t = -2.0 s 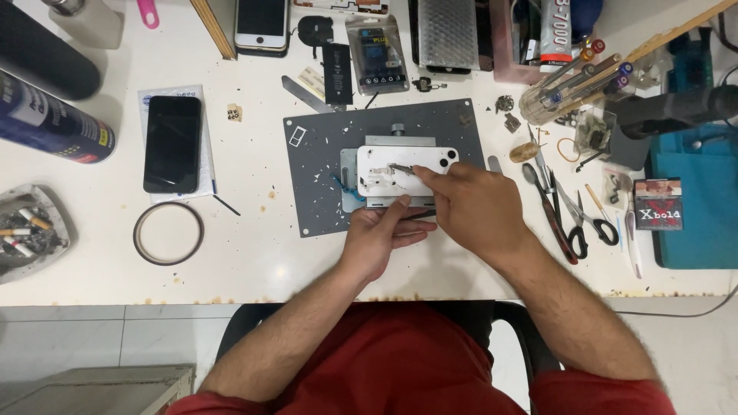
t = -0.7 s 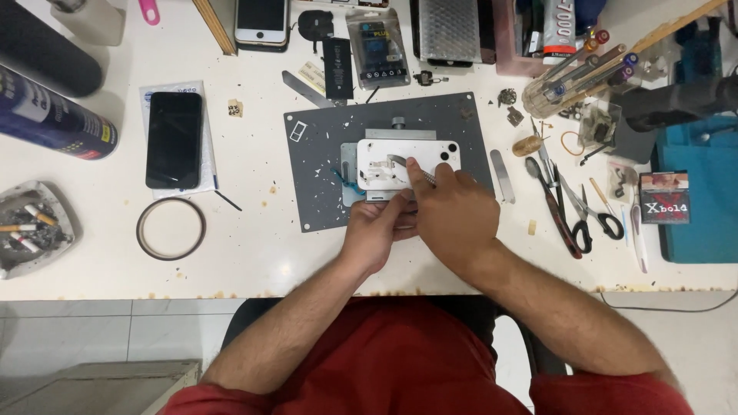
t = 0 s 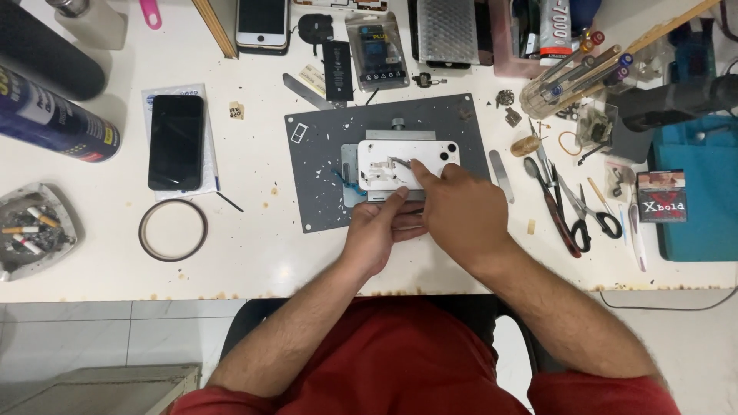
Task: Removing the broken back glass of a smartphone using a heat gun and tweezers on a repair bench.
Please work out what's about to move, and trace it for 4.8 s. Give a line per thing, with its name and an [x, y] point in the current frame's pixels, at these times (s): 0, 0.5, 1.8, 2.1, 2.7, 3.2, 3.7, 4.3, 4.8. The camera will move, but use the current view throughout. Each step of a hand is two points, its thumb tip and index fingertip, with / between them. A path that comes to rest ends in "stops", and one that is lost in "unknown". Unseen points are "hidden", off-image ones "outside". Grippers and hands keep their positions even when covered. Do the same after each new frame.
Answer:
right hand: [437, 188]/[420, 170] [431, 186]/[415, 167] [425, 202]/[417, 174] [433, 194]/[420, 173] [437, 195]/[422, 174] [447, 180]/[427, 166] [431, 194]/[416, 173] stops

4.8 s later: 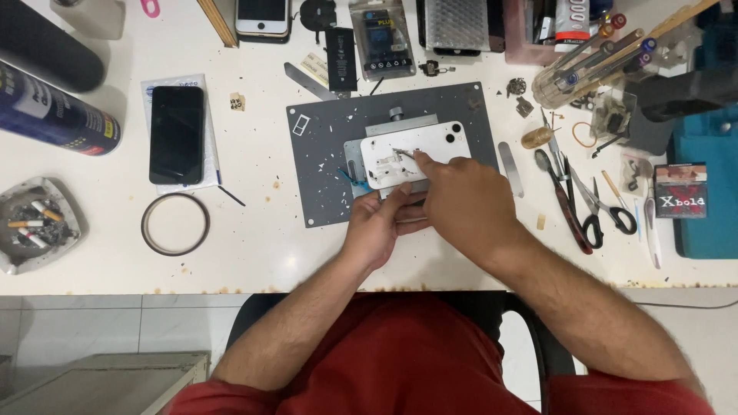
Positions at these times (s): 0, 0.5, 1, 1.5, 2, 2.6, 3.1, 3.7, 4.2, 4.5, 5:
metal craft knife with curved blade: [413, 158] [426, 163] [420, 148] [413, 156] [414, 154] [431, 151] [427, 142] [422, 156] [421, 155] [417, 155] [424, 158]
right hand: [439, 184]/[425, 161] [440, 181]/[422, 160] [445, 165]/[429, 152] [443, 176]/[425, 162] [442, 164]/[426, 156] [448, 158]/[440, 146] [446, 157]/[436, 149] [443, 160]/[432, 151] [444, 165]/[430, 158] [440, 172]/[427, 160] [442, 178]/[429, 164]

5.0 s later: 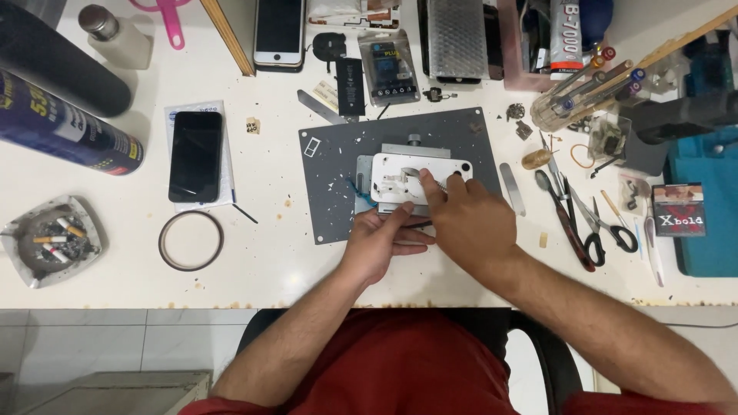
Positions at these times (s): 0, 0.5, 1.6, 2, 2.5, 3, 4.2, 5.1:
metal craft knife with curved blade: [429, 180] [431, 176] [421, 178] [420, 176] [427, 178] [422, 172] [453, 162] [436, 167]
left hand: [413, 205]/[424, 215] [416, 202]/[428, 208] [423, 200]/[435, 209] [424, 201]/[434, 207] [420, 202]/[432, 210] [421, 204]/[434, 208] [387, 160]/[386, 180] [385, 183]/[375, 164]
right hand: [446, 198]/[433, 185] [451, 186]/[441, 173] [446, 203]/[432, 184] [449, 202]/[430, 182] [444, 200]/[429, 181] [449, 190]/[429, 178] [447, 176]/[446, 181] [458, 182]/[447, 174]

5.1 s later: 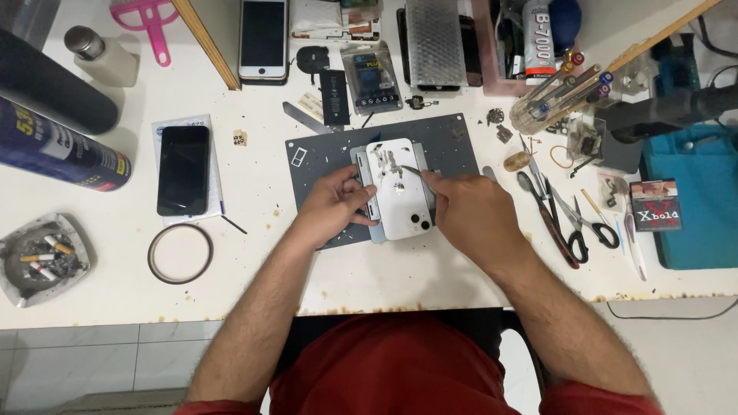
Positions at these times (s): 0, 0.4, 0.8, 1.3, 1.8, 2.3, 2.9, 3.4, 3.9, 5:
right hand: [442, 187]/[432, 180] [442, 199]/[426, 183] [447, 180]/[431, 174] [447, 183]/[430, 172] [442, 192]/[424, 175] [446, 181]/[431, 171] [441, 197]/[425, 180] [442, 185]/[427, 173] [450, 179]/[444, 164] [441, 194]/[426, 179]

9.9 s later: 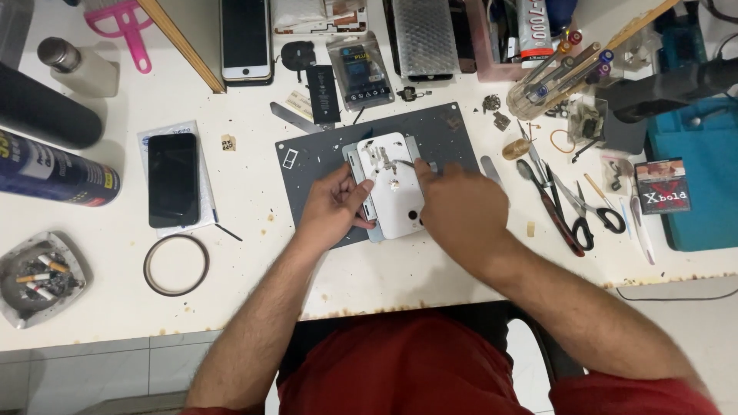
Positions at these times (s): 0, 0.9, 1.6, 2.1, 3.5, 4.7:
metal craft knife with curved blade: [415, 166] [444, 181] [418, 172] [416, 169] [449, 175] [514, 201]
left hand: [365, 186]/[367, 177] [364, 179]/[352, 167] [365, 181]/[347, 162] [366, 181]/[350, 162] [341, 171]/[334, 149] [339, 162]/[336, 157]
right hand: [439, 185]/[423, 170] [451, 187]/[449, 172] [433, 186]/[429, 175] [440, 184]/[426, 174] [449, 180]/[450, 169] [511, 150]/[530, 136]

